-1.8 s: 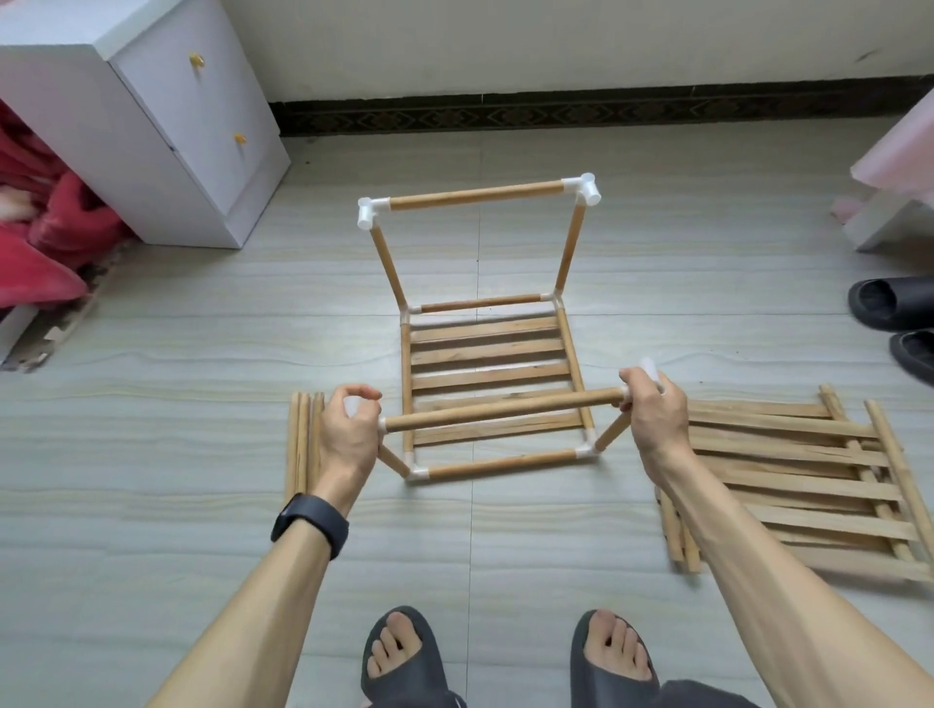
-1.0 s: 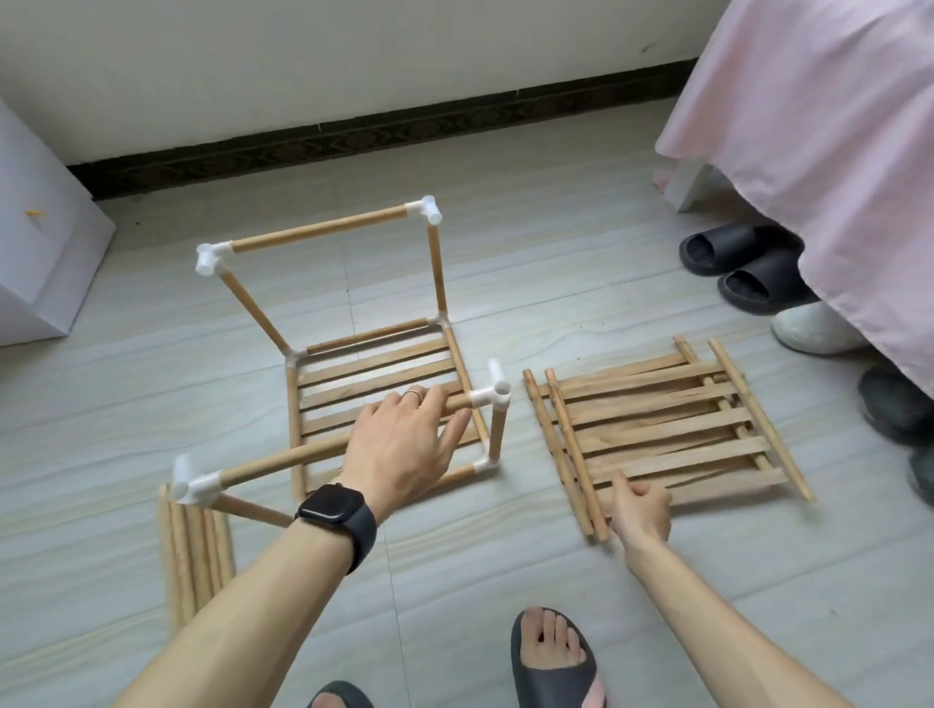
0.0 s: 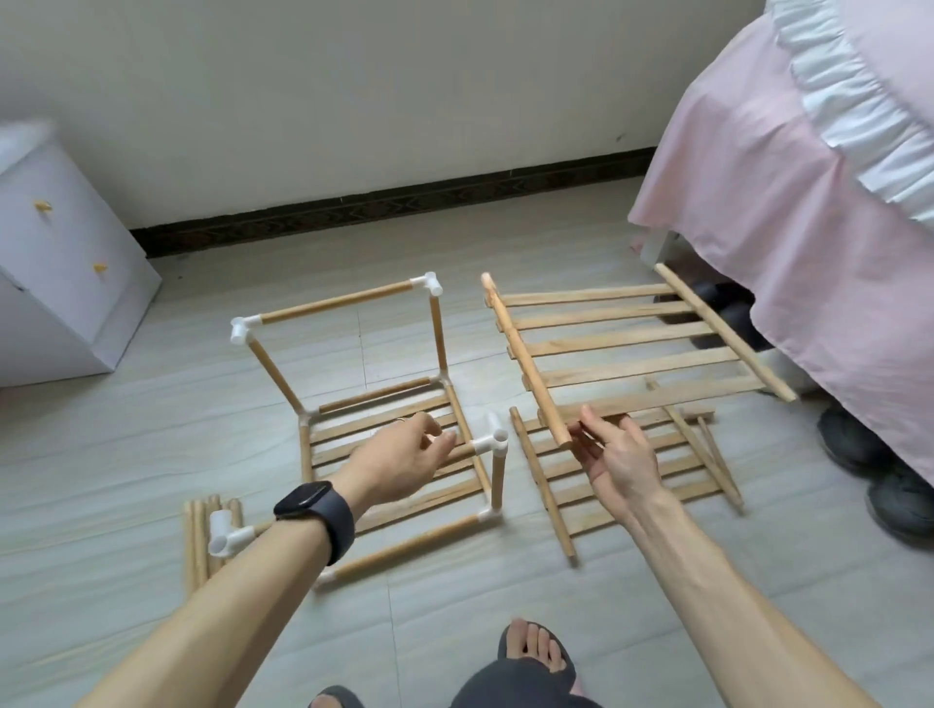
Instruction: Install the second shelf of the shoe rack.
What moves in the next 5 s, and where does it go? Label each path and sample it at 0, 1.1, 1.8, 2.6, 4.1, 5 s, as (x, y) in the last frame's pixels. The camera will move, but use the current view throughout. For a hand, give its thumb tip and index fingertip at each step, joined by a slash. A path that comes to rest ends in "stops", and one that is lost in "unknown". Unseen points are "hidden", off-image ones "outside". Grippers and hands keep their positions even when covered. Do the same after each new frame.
wooden shoe rack frame with white connectors: (379, 431) (365, 447) (365, 447) (360, 441) (341, 441) (363, 420)
slatted wooden shelf panel: (630, 340) (304, 354) (318, 348) (325, 374) (316, 380) (347, 373)
left hand: (457, 429)/(443, 432) (142, 415)/(180, 438) (216, 442)/(227, 429) (213, 467)/(243, 465) (451, 489)/(430, 467) (444, 491)/(424, 497)
right hand: (578, 409)/(603, 418) (476, 376)/(467, 398) (469, 366)/(468, 394) (463, 383)/(469, 411) (425, 443)/(426, 435) (428, 462)/(442, 449)

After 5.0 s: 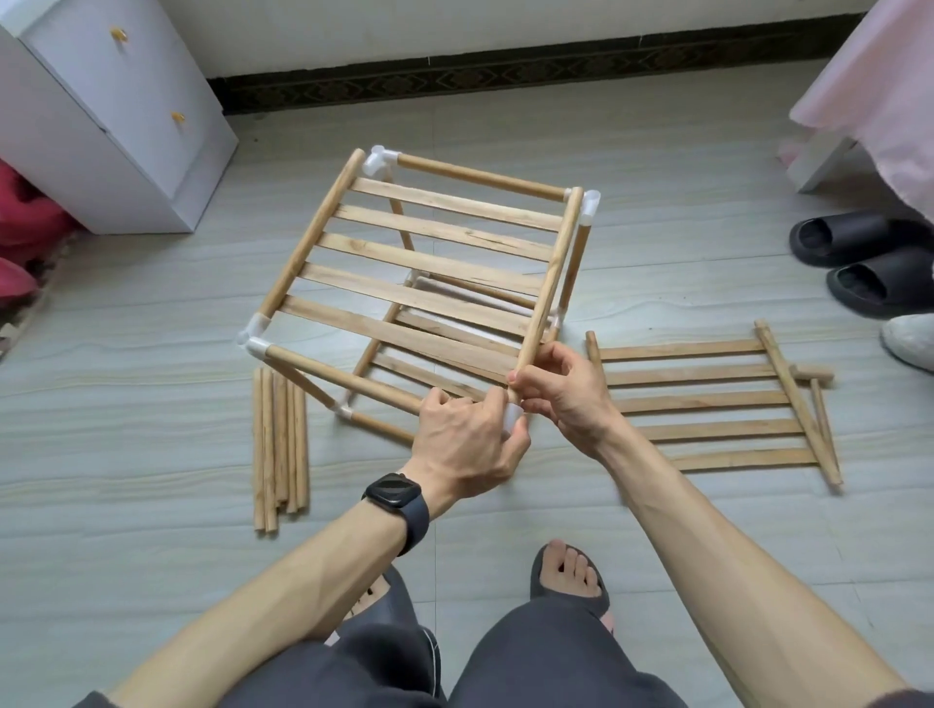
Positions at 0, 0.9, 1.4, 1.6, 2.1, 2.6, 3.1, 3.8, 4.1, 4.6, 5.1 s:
wooden shoe rack frame with white connectors: (438, 321) (465, 319) (475, 321) (471, 320) (478, 329) (487, 330) (485, 325) (471, 335) (464, 333) (449, 329) (428, 346)
slatted wooden shelf panel: (430, 264) (457, 262) (463, 264) (460, 265) (468, 267) (484, 267) (482, 267) (470, 282) (472, 280) (453, 283) (428, 306)
left hand: (518, 414)/(493, 415) (509, 416)/(483, 414) (513, 414)/(482, 416) (506, 419)/(476, 421) (505, 415)/(475, 418) (508, 411)/(481, 402) (495, 406)/(466, 415) (412, 388)/(401, 414) (371, 362)/(368, 355) (352, 377)/(356, 361) (316, 314)/(300, 307)
right hand: (505, 380)/(520, 367) (503, 386)/(524, 377) (500, 364)/(527, 372) (498, 375)/(521, 378) (502, 378)/(511, 384) (504, 377)/(513, 383) (494, 381)/(498, 396) (503, 364)/(530, 350) (433, 400)/(481, 377) (400, 401)/(432, 394) (364, 364)/(384, 349)

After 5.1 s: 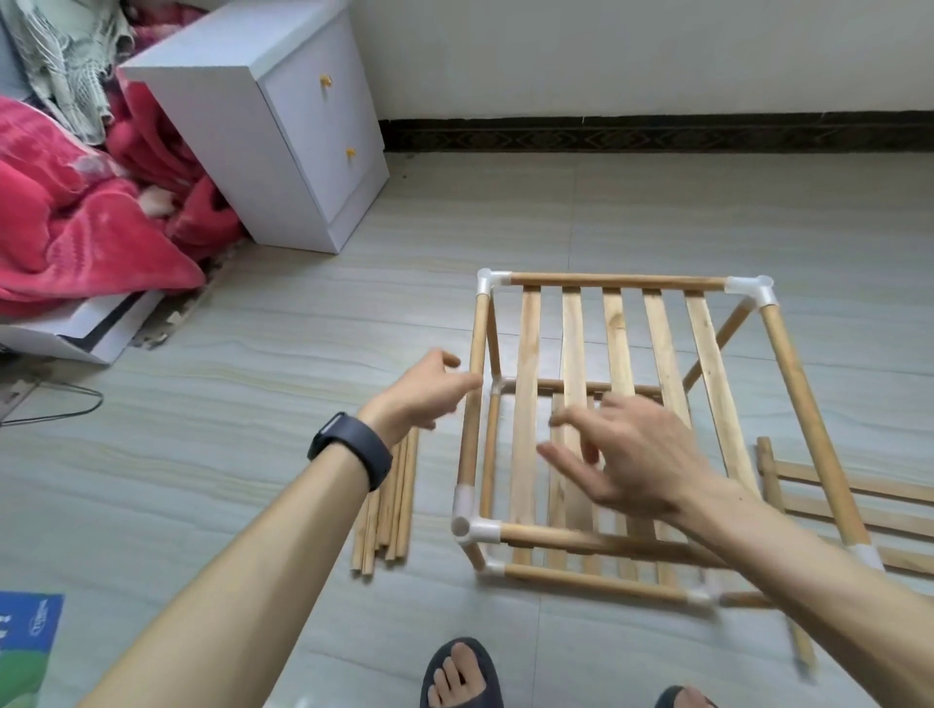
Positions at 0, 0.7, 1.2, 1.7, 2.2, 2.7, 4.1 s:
wooden shoe rack frame with white connectors: (613, 438) (591, 419) (585, 423) (611, 453) (614, 457) (617, 446) (614, 442)
slatted wooden shelf panel: (620, 394) (622, 385) (611, 399) (616, 401) (615, 413) (607, 409) (593, 396)
left hand: (483, 372)/(460, 358) (481, 270)/(496, 277) (479, 278)/(462, 265) (806, 586)/(792, 495) (805, 601)/(739, 569) (771, 593)/(716, 558) (749, 572)/(700, 546)
right hand: (543, 446)/(553, 426) (528, 267)/(543, 287) (571, 267)/(575, 246) (863, 492)/(822, 501) (818, 498)/(788, 520) (802, 497)/(768, 519) (782, 504)/(755, 522)

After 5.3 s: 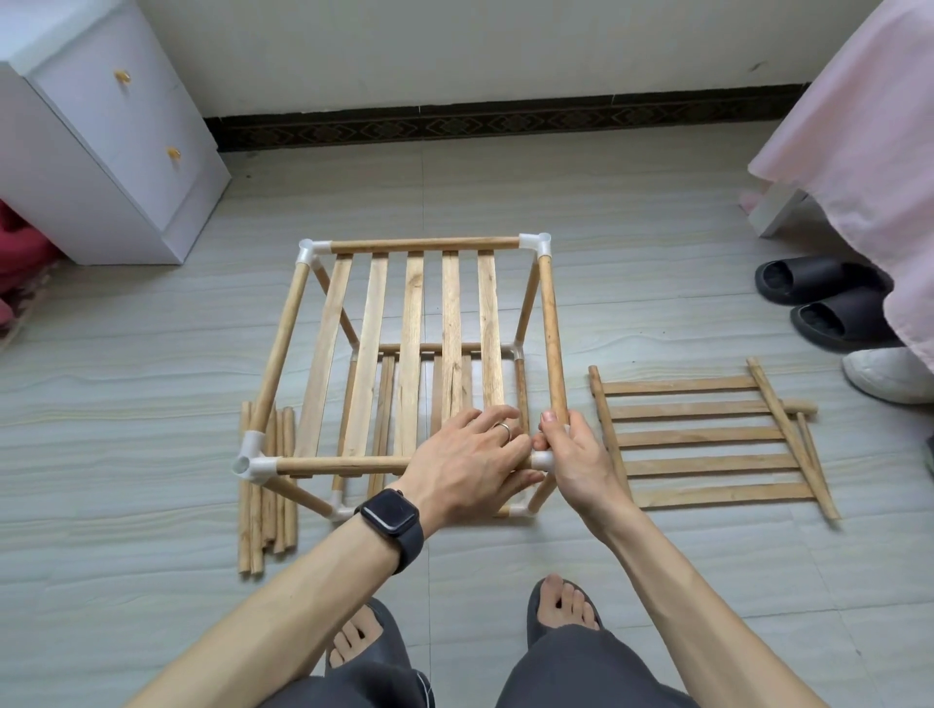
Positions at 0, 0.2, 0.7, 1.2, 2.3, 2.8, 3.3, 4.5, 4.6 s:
wooden shoe rack frame with white connectors: (426, 380) (426, 388) (439, 408) (439, 390) (432, 405) (447, 418) (425, 409) (427, 398) (429, 389)
slatted wooden shelf panel: (410, 350) (408, 362) (410, 396) (415, 369) (411, 371) (414, 350) stops
left hand: (540, 467)/(511, 453) (539, 485)/(507, 471) (473, 314)/(472, 283) (536, 276)/(538, 266) (532, 279)/(530, 268) (404, 258)/(394, 236) (321, 273)/(313, 294) (309, 421)/(305, 444) (313, 411)/(307, 433)
right hand: (545, 408)/(539, 432) (542, 423)/(542, 449) (564, 366)/(569, 383) (557, 275)/(550, 290) (550, 278)/(542, 277) (544, 278)/(534, 281) (521, 256)/(515, 278) (567, 388)/(569, 407) (566, 380)/(570, 399)

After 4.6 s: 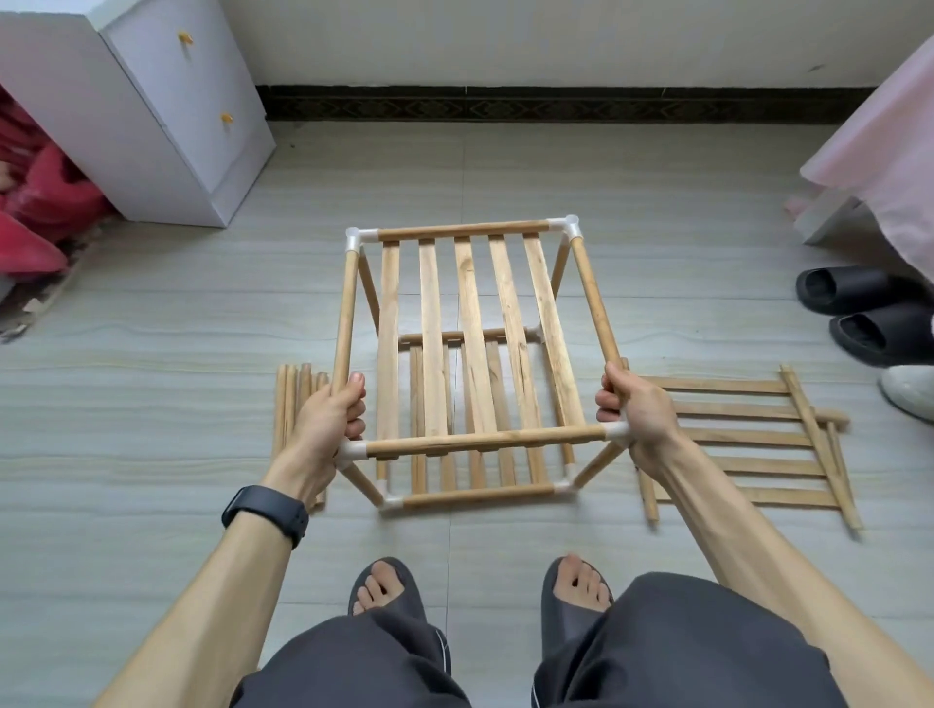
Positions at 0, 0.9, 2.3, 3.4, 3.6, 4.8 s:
wooden shoe rack frame with white connectors: (474, 362) (476, 344) (475, 342) (469, 340) (469, 340) (482, 348)
wooden rod: hidden hidden hidden (305, 408) (287, 327) (396, 136)
left hand: (362, 374)/(355, 393) (353, 297)/(370, 318) (364, 294)/(369, 305) (312, 439)/(307, 438) (296, 367)/(292, 355) (354, 260)/(357, 290)
right hand: (607, 366)/(611, 384) (590, 287)/(585, 307) (557, 297)/(589, 275) (366, 339)/(367, 320) (356, 333)/(364, 312) (384, 119)/(394, 138)

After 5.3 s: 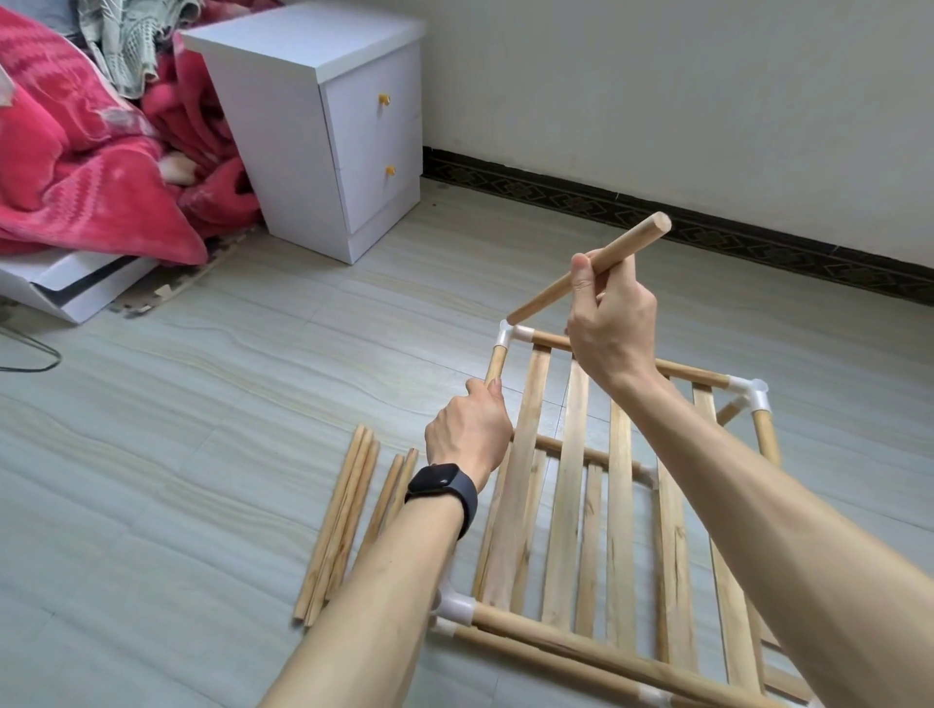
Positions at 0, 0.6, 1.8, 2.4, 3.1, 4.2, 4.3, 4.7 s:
wooden shoe rack frame with white connectors: (606, 511) (611, 506) (622, 537) (625, 553) (636, 576) (641, 571) (639, 574) (646, 569)
wooden rod: (587, 273) (545, 242) (540, 253) (521, 270) (583, 345) (590, 299) (573, 289) (576, 301)
left hand: (492, 376)/(481, 403) (484, 408)/(488, 342) (494, 444)/(498, 372) (494, 462)/(495, 388) (506, 482)/(511, 407) (517, 410)/(508, 388) stops
right hand: (581, 256)/(581, 268) (533, 220)/(550, 236) (525, 235)/(528, 247) (497, 269)/(513, 283) (569, 317)/(545, 298) (564, 303)/(562, 337) (550, 299)/(556, 334) (547, 306)/(550, 341)

